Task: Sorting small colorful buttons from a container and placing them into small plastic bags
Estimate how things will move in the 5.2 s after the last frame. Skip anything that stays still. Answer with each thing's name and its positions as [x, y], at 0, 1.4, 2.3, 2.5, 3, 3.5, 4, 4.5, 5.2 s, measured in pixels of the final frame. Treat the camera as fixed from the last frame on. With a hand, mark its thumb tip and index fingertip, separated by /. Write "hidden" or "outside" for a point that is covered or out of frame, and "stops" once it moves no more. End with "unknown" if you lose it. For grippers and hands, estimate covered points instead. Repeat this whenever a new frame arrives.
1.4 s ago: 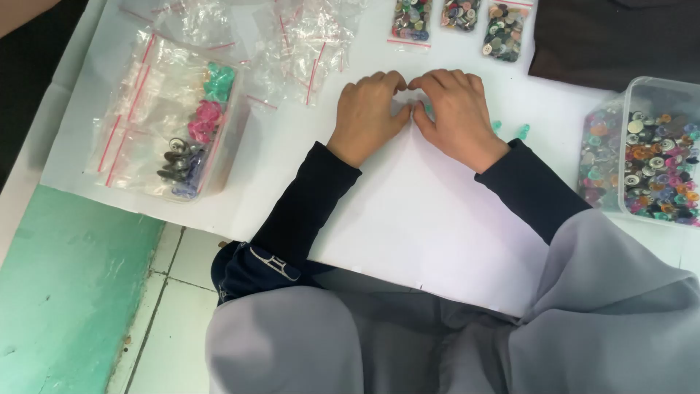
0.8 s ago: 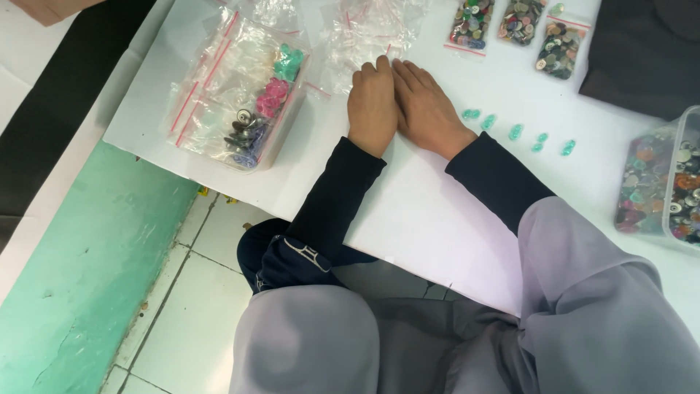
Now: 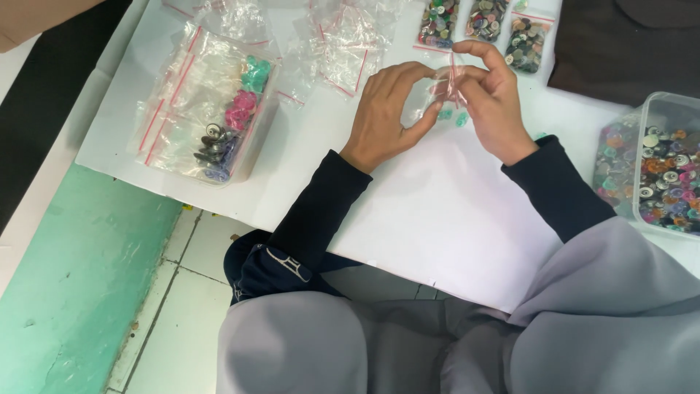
small clear zip bag: [443, 83] [423, 120] [405, 98] [402, 100] [412, 109] [415, 111] [405, 104] [404, 104] [418, 119]
pair of teal buttons: [444, 114] [444, 114] [444, 114] [435, 114] [448, 78] [404, 138] [400, 133] [397, 134] [402, 142]
pair of teal buttons: [462, 118] [462, 118] [462, 118] [462, 118] [462, 118] [462, 118] [446, 134] [432, 143] [439, 98]
left hand: [436, 103]/[433, 73] [437, 112]/[428, 104] [407, 69]/[427, 84] [400, 63]/[419, 78] [415, 74]/[439, 87] [420, 78]/[441, 90] [403, 65]/[428, 75] [402, 65]/[427, 75] [425, 91]/[442, 105]
right hand: [456, 81]/[453, 50] [439, 117]/[442, 111] [453, 89]/[455, 63] [448, 115]/[431, 112] [450, 82]/[442, 70] [463, 66]/[453, 62] [462, 118]/[451, 123] [436, 149]/[426, 143] [442, 99]/[435, 90]

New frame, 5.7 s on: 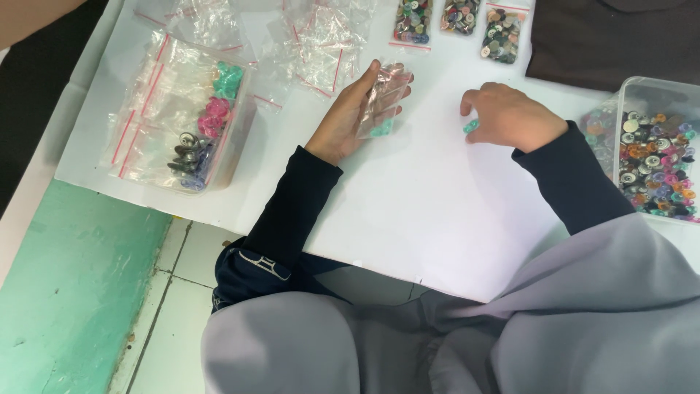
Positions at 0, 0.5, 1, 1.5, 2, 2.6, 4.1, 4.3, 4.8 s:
small clear zip bag: [384, 102] [391, 103] [403, 120] [398, 110] [467, 138] [490, 121] [482, 109] [513, 97] [509, 98]
pair of teal buttons: [471, 126] [449, 102] hidden hidden hidden hidden hidden hidden hidden
pair of teal buttons: [494, 132] [494, 132] [494, 132] [495, 127] [537, 101] hidden hidden hidden hidden
left hand: [376, 63]/[405, 71] [385, 66]/[412, 72] [410, 91]/[429, 103] [390, 72]/[417, 82] [483, 106]/[501, 127] [497, 84]/[521, 103] [478, 76]/[507, 80] [471, 69]/[497, 78] [511, 113]/[506, 107]
right hand: [469, 139]/[467, 118] [451, 110]/[450, 99] [431, 100]/[426, 85] [500, 132]/[487, 123] [528, 111]/[529, 103] [551, 94]/[541, 89] [481, 128]/[475, 122] [508, 109]/[509, 113] [507, 123]/[510, 117]

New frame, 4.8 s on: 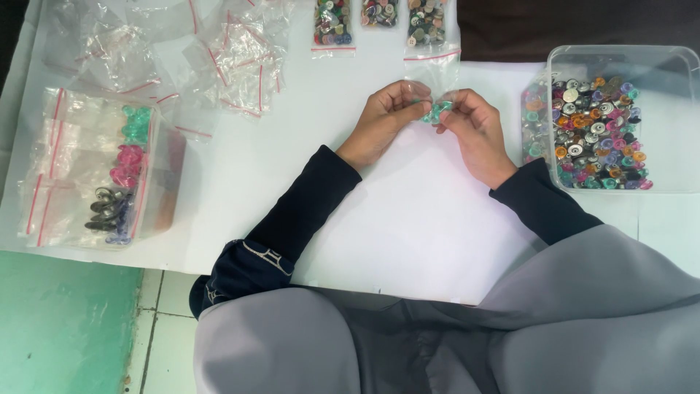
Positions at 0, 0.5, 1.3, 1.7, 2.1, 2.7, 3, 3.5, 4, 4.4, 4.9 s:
small clear zip bag: [433, 86] [445, 82] [448, 87] [451, 92] [451, 97] [443, 92] [444, 98] [441, 89] [445, 85] [447, 83] [438, 87]
left hand: [435, 102]/[429, 98] [429, 98]/[431, 86] [437, 131]/[440, 106] [443, 133]/[437, 113] [440, 126]/[440, 107] [434, 117]/[437, 97] [439, 121]/[439, 103] [426, 93]/[430, 95] [429, 95]/[432, 94] [431, 111]/[435, 93] [421, 115]/[431, 100]
right hand: [440, 111]/[441, 104] [444, 110]/[439, 108] [446, 117]/[443, 109] [446, 118]/[441, 116] [444, 120]/[441, 115] [438, 124]/[441, 108] [438, 127]/[440, 114] [450, 110]/[445, 103] [453, 102]/[445, 102] [457, 98]/[449, 101] [452, 101]/[444, 107]

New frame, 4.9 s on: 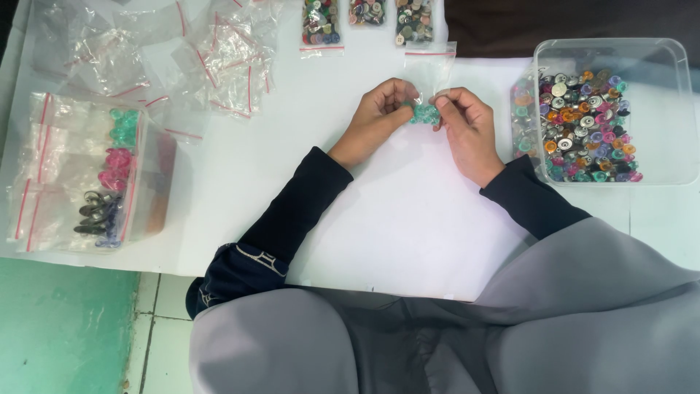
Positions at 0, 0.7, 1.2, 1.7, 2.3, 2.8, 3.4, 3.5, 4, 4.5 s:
small clear zip bag: [427, 83] [433, 78] [431, 80] [436, 82] [435, 83] [436, 84] [436, 92] [432, 95] [421, 125] [416, 128]
left hand: [411, 112]/[420, 97] [413, 116]/[420, 90] [415, 118]/[423, 101] [415, 114]/[424, 97] [424, 110]/[427, 103] [419, 99]/[422, 100] [423, 108]/[421, 87] [420, 111]/[420, 88] [419, 116]/[423, 113] [410, 99]/[402, 110]
right hand: [440, 98]/[433, 103] [447, 94]/[440, 98] [444, 95]/[437, 99] [438, 100]/[431, 96] [436, 100]/[432, 104] [432, 100]/[432, 104] [432, 105]/[437, 103] [429, 107]/[434, 104] [431, 105]/[429, 108] [438, 100]/[432, 111]

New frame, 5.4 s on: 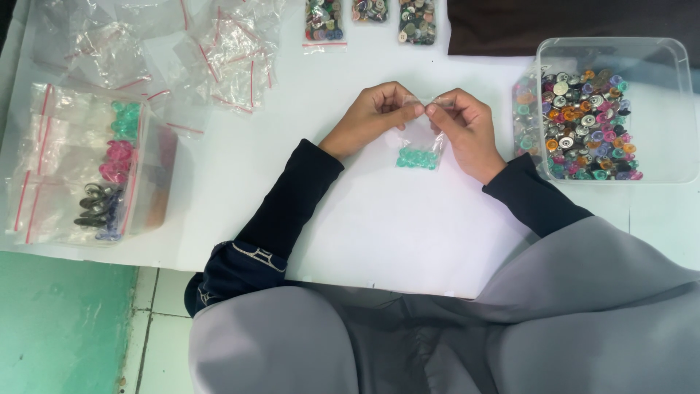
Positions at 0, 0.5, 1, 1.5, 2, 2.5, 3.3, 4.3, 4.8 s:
small clear zip bag: [420, 132] [418, 136] [413, 129] [417, 126] [352, 94] [47, 187] [70, 167] [81, 160] [81, 160]
left hand: [424, 110]/[417, 114] [419, 109]/[413, 117] [413, 94]/[406, 109] [419, 110]/[420, 108] [347, 136]/[330, 111] [50, 229]/[42, 239] [103, 220]/[70, 211] [196, 183]/[183, 168] [365, 167]/[363, 151]
right hand: [428, 107]/[431, 112] [426, 107]/[427, 114] [438, 99]/[436, 111] [447, 99]/[443, 110] [366, 111]/[362, 109] [68, 177]/[79, 168] [81, 149]/[64, 155] [200, 175]/[181, 163] [395, 163]/[390, 139]

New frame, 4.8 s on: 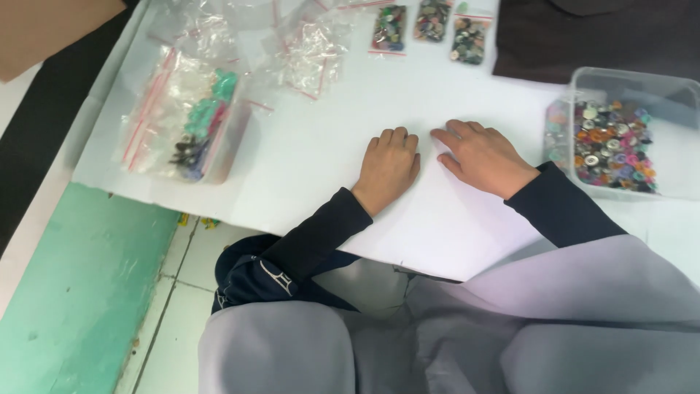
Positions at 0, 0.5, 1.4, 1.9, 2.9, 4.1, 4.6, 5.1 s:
orange button: hidden hidden hidden hidden hidden [576, 112] [477, 139] [497, 122]
left hand: [412, 159]/[412, 144] [586, 160]/[618, 126] [599, 146]/[593, 140] [612, 110]/[643, 89] [582, 139]/[587, 133] [537, 79]/[517, 93] [467, 115]/[461, 114] [470, 116]/[467, 112]
right hand: [442, 157]/[438, 137] [618, 173]/[631, 124] [612, 152]/[616, 126] [659, 117]/[647, 103] [622, 144]/[627, 128] [576, 117]/[569, 109] [477, 143]/[474, 135] [498, 129]/[496, 115]

